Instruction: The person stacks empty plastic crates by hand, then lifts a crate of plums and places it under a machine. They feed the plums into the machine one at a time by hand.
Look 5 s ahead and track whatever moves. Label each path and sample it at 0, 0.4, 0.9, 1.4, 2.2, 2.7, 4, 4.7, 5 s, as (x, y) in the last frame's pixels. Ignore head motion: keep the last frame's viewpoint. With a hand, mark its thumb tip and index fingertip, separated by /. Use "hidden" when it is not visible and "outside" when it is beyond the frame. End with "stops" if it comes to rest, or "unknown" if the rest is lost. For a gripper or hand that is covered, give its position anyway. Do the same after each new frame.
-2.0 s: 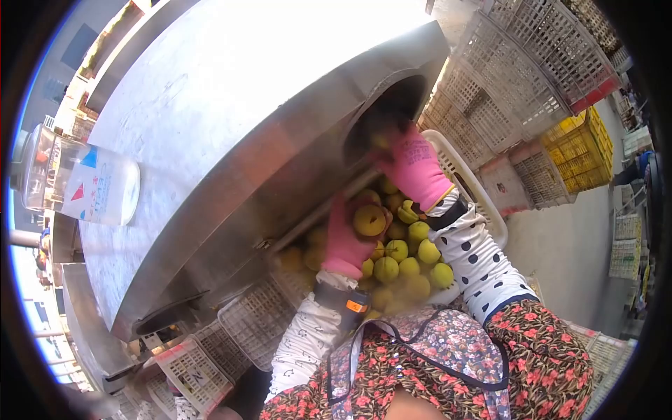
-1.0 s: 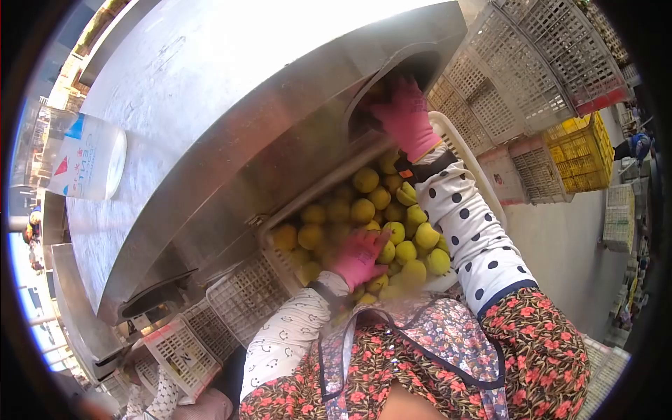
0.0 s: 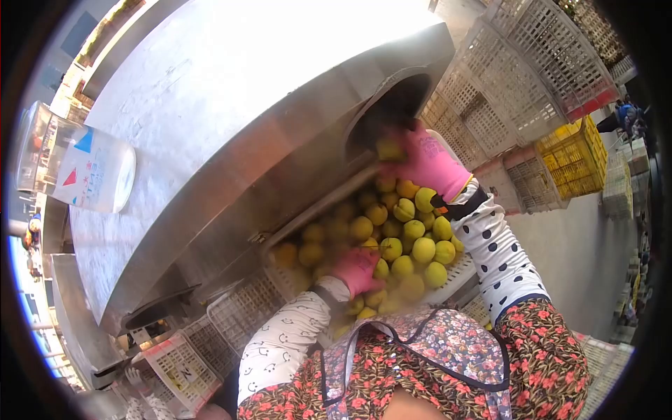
yellow-green plum: hidden hidden (352, 220) (363, 201) hidden hidden hidden hidden hidden
yellow-green plum: hidden hidden (357, 253) (367, 248) (389, 143) (389, 139) hidden hidden hidden
left hand: (385, 287)/(374, 260) (392, 277)/(378, 256) (330, 214)/(366, 220) (329, 192)/(389, 216) (353, 204)/(354, 186) (367, 298)/(357, 266) (351, 322)/(349, 293) (361, 314)/(349, 289) (365, 305)/(350, 274)
right hand: (384, 168)/(386, 128) (392, 129)/(403, 112) (397, 187)/(406, 156) (372, 222)/(366, 175) (373, 157)/(388, 124) (371, 137)/(390, 117) (362, 121)/(380, 109) (384, 166)/(399, 132) (371, 132)/(375, 110)

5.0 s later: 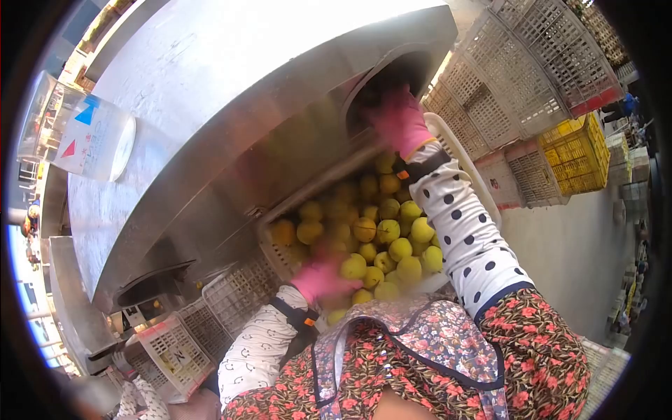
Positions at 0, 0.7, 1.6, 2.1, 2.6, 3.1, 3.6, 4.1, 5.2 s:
yellow-green plum: hidden (356, 189) (315, 174) (360, 170) hidden hidden hidden hidden hidden
yellow-green plum: hidden (370, 221) (342, 210) (369, 203) (371, 187) (392, 120) hidden hidden hidden
yellow-green plum: hidden (382, 195) (365, 175) hidden hidden hidden hidden hidden hidden
left hand: (359, 286)/(345, 254) (335, 186)/(378, 186) (286, 176)/(350, 163) (341, 164)/(374, 174) (384, 179)/(373, 162) (352, 180)/(349, 170) (349, 238)/(345, 216) (288, 302)/(287, 279) (345, 216)/(330, 201)
right hand: (371, 112)/(376, 91) (400, 210)/(405, 159) (384, 165)/(385, 111) (353, 103)/(372, 78) (362, 117)/(379, 89) (378, 129)/(399, 103) (404, 216)/(411, 197) (404, 223)/(402, 201) (391, 129)/(403, 111)

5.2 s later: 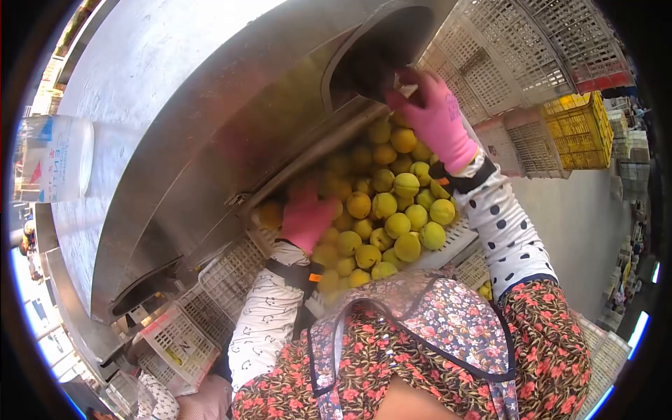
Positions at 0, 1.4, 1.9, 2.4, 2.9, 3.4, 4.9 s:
yellow plum: hidden hidden hidden (360, 151) (381, 83) (376, 85) hidden
orange plum: hidden hidden (342, 198) (317, 159) (333, 160) (338, 165) hidden
yellow-green plum: hidden hidden (330, 231) (332, 210) (341, 202) (341, 204) hidden
left hand: (336, 195)/(319, 179) (343, 241)/(342, 213) (337, 202)/(346, 195) (284, 162)/(352, 146) (304, 166)/(339, 150) (349, 187)/(350, 163) (366, 225)/(368, 196)
right hand: (385, 99)/(398, 77) (393, 160)/(383, 121) (373, 100)/(384, 73) (373, 154)/(370, 111) (375, 102)/(386, 64) (363, 98)/(377, 65) (375, 95)/(383, 63)

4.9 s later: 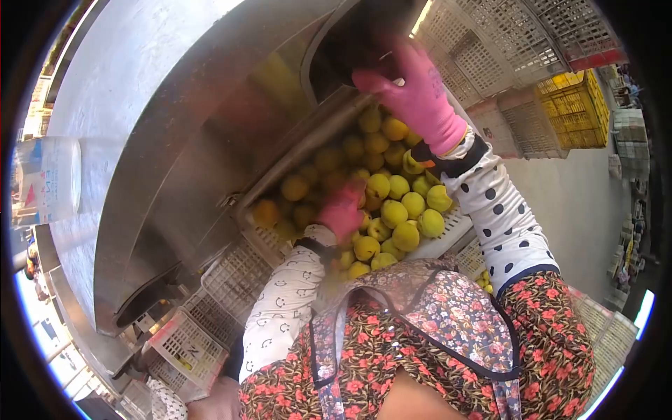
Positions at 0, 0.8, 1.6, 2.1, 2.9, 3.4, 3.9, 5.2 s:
yellow-green plum: hidden hidden (331, 180) (336, 136) hidden hidden hidden hidden
golden yellow plum: hidden hidden (333, 220) (350, 180) (343, 146) (364, 125) hidden hidden
left hand: (363, 216)/(363, 186) (345, 241)/(338, 221) (315, 182)/(348, 183) (307, 139)/(345, 133) (344, 143)/(337, 130) (370, 137)/(367, 111) (410, 261)/(415, 239) (397, 262)/(399, 230)
right hand: (360, 81)/(366, 48) (345, 72)/(357, 45) (388, 163)/(373, 153) (335, 66)/(347, 38) (337, 66)/(345, 32) (365, 146)/(357, 85) (344, 52)/(352, 32) (338, 57)/(355, 31)

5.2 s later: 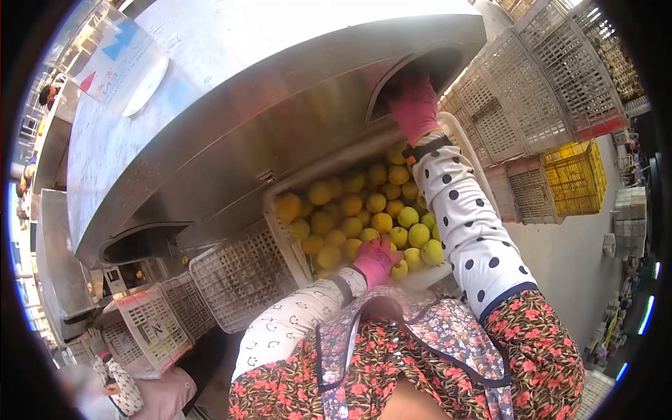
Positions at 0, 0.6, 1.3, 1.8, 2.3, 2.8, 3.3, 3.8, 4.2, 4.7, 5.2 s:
yellow-green plum: hidden (394, 231) (337, 193) (342, 176) (357, 168) hidden hidden hidden hidden hidden hidden
yellow-green plum: hidden hidden (368, 197) (376, 177) (415, 111) hidden hidden hidden hidden hidden hidden
yellow-green plum: hidden (383, 261) (356, 229) (360, 218) (364, 209) (366, 164) (355, 184) (389, 132) hidden hidden hidden
left hand: (391, 286)/(398, 258) (382, 242)/(387, 232) (320, 196)/(353, 182) (316, 183)/(363, 170) (352, 173)/(369, 169) (390, 179)/(362, 149) (355, 174)/(354, 168) (363, 157)/(366, 146) (352, 263)/(335, 236) (360, 265)/(345, 241) (364, 260)/(355, 255)
right hand: (384, 93)/(403, 75) (404, 176)/(405, 161) (399, 131)/(412, 98) (376, 185)/(374, 157) (401, 123)/(426, 93) (385, 144)/(396, 96) (382, 110)/(398, 98) (381, 140)/(397, 111) (378, 82)/(389, 65) (421, 269)/(418, 249) (394, 118)/(404, 93)

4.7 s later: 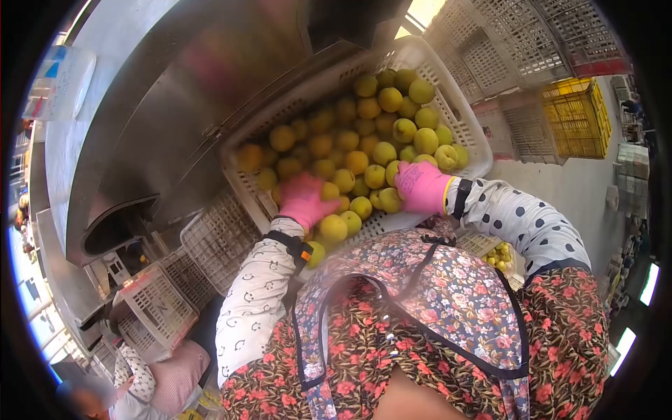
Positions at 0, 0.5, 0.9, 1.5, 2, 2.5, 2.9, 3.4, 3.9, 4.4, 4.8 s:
plum with dark blemish: hidden hidden (336, 218) (339, 120) (292, 91) (306, 73) (321, 72) (349, 61) (353, 56) hidden hidden
yellow plum: hidden hidden (314, 251) (341, 172) (313, 134) (322, 130) (334, 116) (336, 113) (338, 110) (326, 90) (340, 68)
yellow-green plum: hidden hidden hidden hidden (334, 94) (356, 67) hidden hidden hidden hidden hidden
left hand: (339, 207)/(322, 183) (338, 201)/(332, 196) (345, 219)/(340, 218) (311, 102)/(363, 110) (260, 94)/(311, 85) (272, 73)/(347, 72) (311, 74)/(330, 73) (362, 86)/(325, 39) (344, 86)/(349, 63) (342, 96)/(331, 77) (335, 91)/(333, 65)
right hand: (409, 207)/(404, 185) (355, 42)/(364, 16) (383, 122)/(384, 89) (372, 129)/(369, 84) (331, 10)/outside (353, 86)/(358, 36) (336, 35)/(353, 8) (354, 68)/(341, 41) (342, 77)/(349, 26) (330, 30)/outside (327, 87)/(346, 38)

